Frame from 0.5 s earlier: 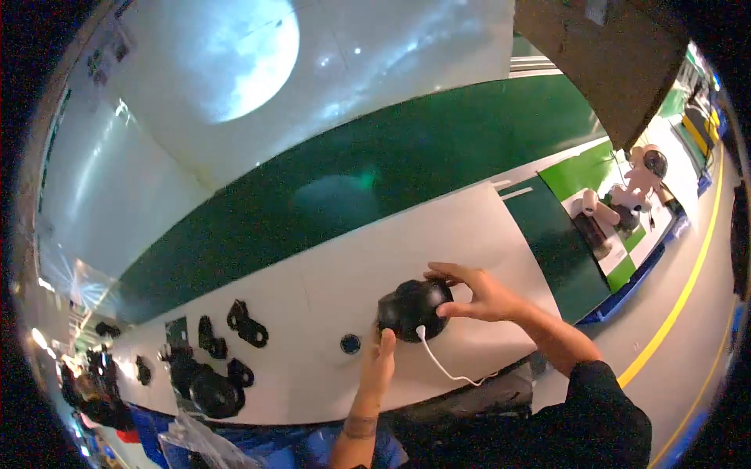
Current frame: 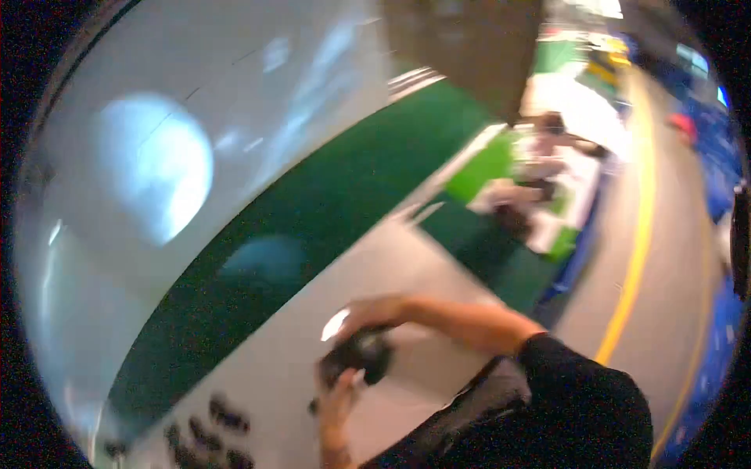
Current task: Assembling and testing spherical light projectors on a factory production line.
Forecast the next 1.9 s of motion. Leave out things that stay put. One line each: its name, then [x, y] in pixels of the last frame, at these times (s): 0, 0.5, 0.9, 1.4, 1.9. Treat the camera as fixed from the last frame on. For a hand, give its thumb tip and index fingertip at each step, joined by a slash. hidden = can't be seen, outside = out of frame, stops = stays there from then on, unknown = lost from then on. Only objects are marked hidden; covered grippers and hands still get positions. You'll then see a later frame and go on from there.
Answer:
black spherical light projector: [357, 356] [339, 370] [351, 367] stops
left hand: [339, 376]/[335, 361] [338, 386]/[321, 369] stops

